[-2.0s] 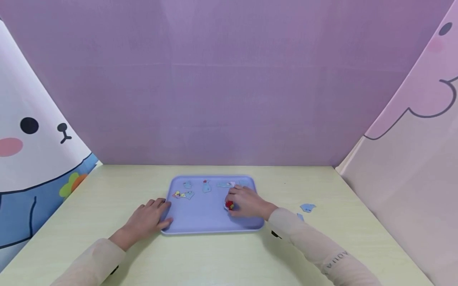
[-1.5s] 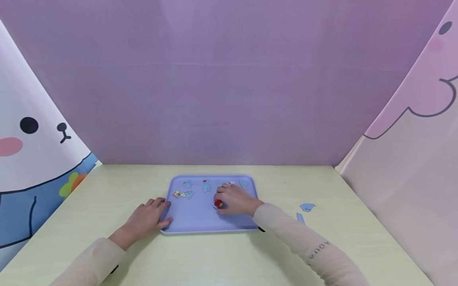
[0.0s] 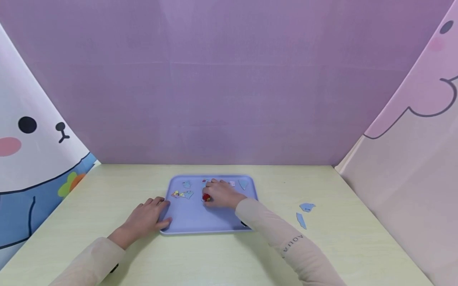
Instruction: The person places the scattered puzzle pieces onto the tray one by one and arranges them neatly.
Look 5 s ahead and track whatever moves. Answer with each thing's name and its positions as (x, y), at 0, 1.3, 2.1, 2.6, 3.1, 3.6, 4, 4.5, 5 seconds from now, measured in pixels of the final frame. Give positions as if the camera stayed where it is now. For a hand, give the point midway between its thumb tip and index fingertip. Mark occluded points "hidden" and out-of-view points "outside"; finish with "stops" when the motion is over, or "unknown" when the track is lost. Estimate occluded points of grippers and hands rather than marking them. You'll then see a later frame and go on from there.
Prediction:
right hand: (203, 202) (208, 204) (224, 208) (242, 208) (259, 208) (276, 213) (288, 216) (295, 219) (297, 222)

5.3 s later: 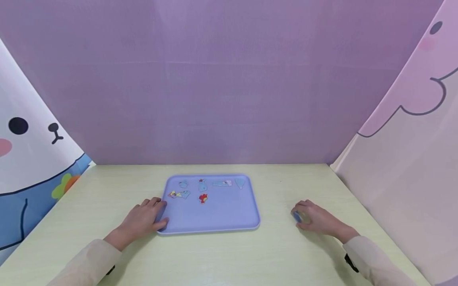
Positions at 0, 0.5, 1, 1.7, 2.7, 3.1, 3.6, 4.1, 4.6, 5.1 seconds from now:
long narrow blue puzzle piece: (297, 217) (298, 217) (297, 217) (296, 215) (282, 210) (273, 207) (260, 201) (247, 199) (237, 198) (230, 196)
right hand: (294, 220) (294, 220) (293, 219) (292, 218) (278, 212) (268, 209) (256, 203) (244, 203) (233, 202) (226, 200)

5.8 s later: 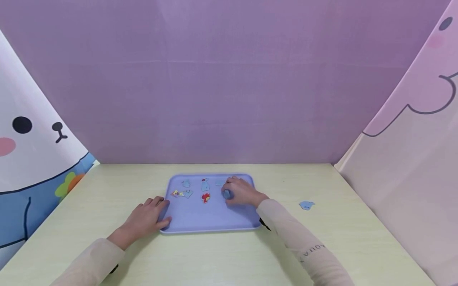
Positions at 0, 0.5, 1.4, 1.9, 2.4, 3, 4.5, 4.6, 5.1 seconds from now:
right hand: (222, 198) (222, 198) (227, 197) (238, 198) (253, 196) (272, 198) (303, 207) stops

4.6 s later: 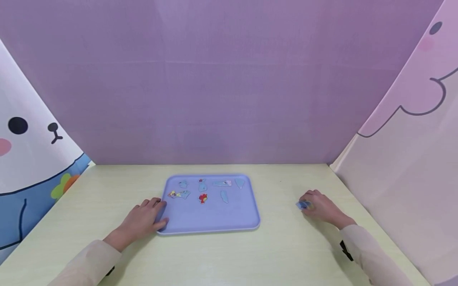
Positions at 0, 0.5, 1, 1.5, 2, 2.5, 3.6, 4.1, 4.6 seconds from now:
fan-shaped blue puzzle piece: (303, 205) (302, 204) (302, 204) (302, 205) (302, 204) (301, 203) (282, 201) (271, 197) (258, 196)
right hand: (300, 207) (302, 207) (301, 207) (301, 206) (301, 207) (299, 206) (279, 202) (269, 199) (256, 199)

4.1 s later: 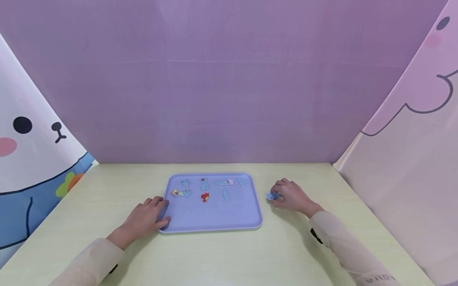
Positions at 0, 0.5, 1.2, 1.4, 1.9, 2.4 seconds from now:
fan-shaped blue puzzle piece: (273, 196) (260, 196) (246, 194) (244, 194) stops
right hand: (271, 199) (258, 199) (244, 197) (241, 197) stops

